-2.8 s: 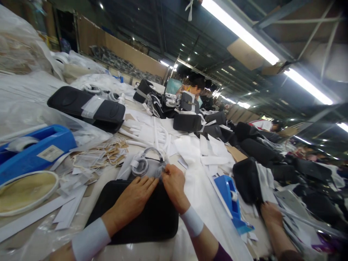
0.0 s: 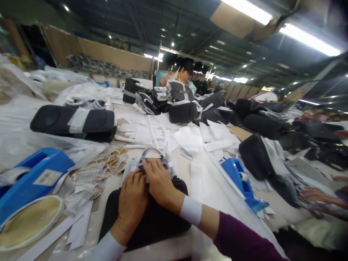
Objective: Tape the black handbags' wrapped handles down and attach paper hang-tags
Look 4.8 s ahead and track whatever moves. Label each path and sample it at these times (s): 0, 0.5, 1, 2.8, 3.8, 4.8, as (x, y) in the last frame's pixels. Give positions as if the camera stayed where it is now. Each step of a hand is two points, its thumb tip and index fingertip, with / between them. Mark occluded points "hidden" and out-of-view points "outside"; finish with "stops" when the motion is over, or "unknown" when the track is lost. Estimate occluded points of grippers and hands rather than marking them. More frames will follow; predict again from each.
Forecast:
left hand: (144, 182)/(146, 176) (148, 167)/(152, 161) (157, 153)/(158, 155) (150, 196)/(156, 183) (155, 199)/(159, 188) (156, 194)/(156, 189)
right hand: (149, 174)/(143, 164) (154, 193)/(149, 183) (154, 194)/(151, 187) (159, 122)/(159, 124) (183, 190)/(179, 188) (168, 191)/(159, 192)

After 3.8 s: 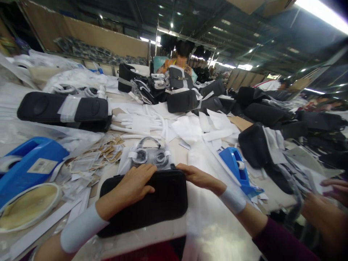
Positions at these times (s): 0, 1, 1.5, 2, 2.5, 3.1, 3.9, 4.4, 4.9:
black handbag with wrapped handles: (146, 192) (142, 195) (146, 190) (144, 188) (144, 186) (143, 187) (145, 185) (147, 186) (147, 183)
translucent white foam strip: hidden hidden hidden hidden (196, 204) (200, 199) (204, 216) (204, 200) (204, 189)
left hand: (151, 187)/(155, 177) (152, 183)/(153, 178) (153, 147)/(157, 147) (154, 146)/(156, 148) (154, 147)/(157, 146) (154, 147)/(157, 147) (152, 146)/(153, 148) (153, 148)/(154, 148) (155, 147)/(154, 150)
right hand: (179, 179)/(175, 176) (164, 180)/(154, 180) (154, 188)/(147, 181) (224, 231)/(217, 222) (193, 203)/(194, 193) (204, 179)/(197, 176) (217, 228)/(209, 234) unknown

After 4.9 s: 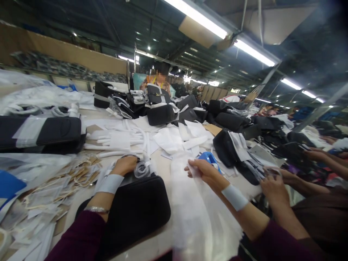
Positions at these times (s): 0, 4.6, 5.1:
translucent white foam strip: (185, 196) outside outside
left hand: (136, 163)/(136, 165) (117, 155)/(120, 151) (116, 154)/(119, 149)
right hand: (188, 165)/(189, 169) outside unknown

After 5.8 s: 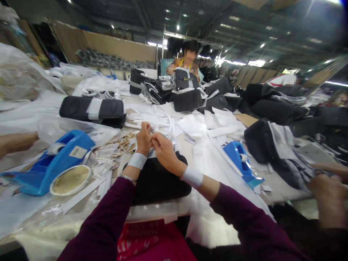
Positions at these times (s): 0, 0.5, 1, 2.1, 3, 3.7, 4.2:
translucent white foam strip: (153, 138) (158, 132) (160, 148) (158, 160) (157, 175) (159, 185) (159, 192)
left hand: (149, 129)/(150, 128) (153, 132)/(153, 127) (155, 160)/(158, 159) (157, 169)/(154, 167) (152, 170)/(160, 167) (158, 184)/(166, 170) (157, 185)/(164, 171)
right hand: (157, 149)/(152, 151) (160, 143)/(161, 133) (161, 143)/(161, 144) (161, 169)/(156, 174) (160, 185)/(161, 190) (178, 225)/(164, 214) (170, 235)/(164, 229)

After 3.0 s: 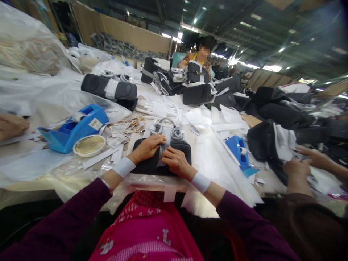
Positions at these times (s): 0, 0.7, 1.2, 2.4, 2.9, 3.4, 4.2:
translucent white foam strip: (164, 151) (164, 159) (164, 163) (156, 185) (161, 158) (162, 153) (164, 153)
left hand: (159, 145)/(166, 144) (163, 159)/(171, 148) (162, 159)/(170, 148) (163, 155)/(169, 148) (162, 156)/(169, 149) (157, 156)/(165, 156) (157, 154)/(166, 148)
right hand: (165, 158)/(165, 164) (178, 191)/(167, 181) (171, 194)/(166, 190) (154, 207)/(146, 198) (156, 168)/(153, 173) (164, 142)/(164, 143) (165, 140)/(167, 142)

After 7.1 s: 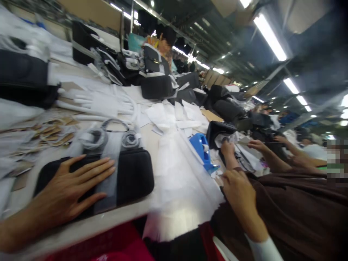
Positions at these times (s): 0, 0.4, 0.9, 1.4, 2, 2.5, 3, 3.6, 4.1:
piece of clear tape: (219, 179) (117, 170) (97, 138) (109, 131) hidden hidden hidden hidden hidden
piece of clear tape: hidden hidden hidden hidden hidden hidden (218, 168) (115, 165) (101, 155)
left hand: (109, 194)/(119, 171) (102, 193)/(114, 172) (102, 193)/(114, 171) (102, 192)/(116, 171) (102, 187)/(117, 172) (102, 185)/(117, 173) unknown
right hand: (225, 175)/(221, 179) (119, 158)/(125, 164) (101, 153)/(106, 154) (116, 148)/(116, 144) (213, 141)/(212, 139) (214, 157)/(215, 154) (218, 173)/(217, 175) (124, 157)/(129, 163) (101, 153)/(107, 155)

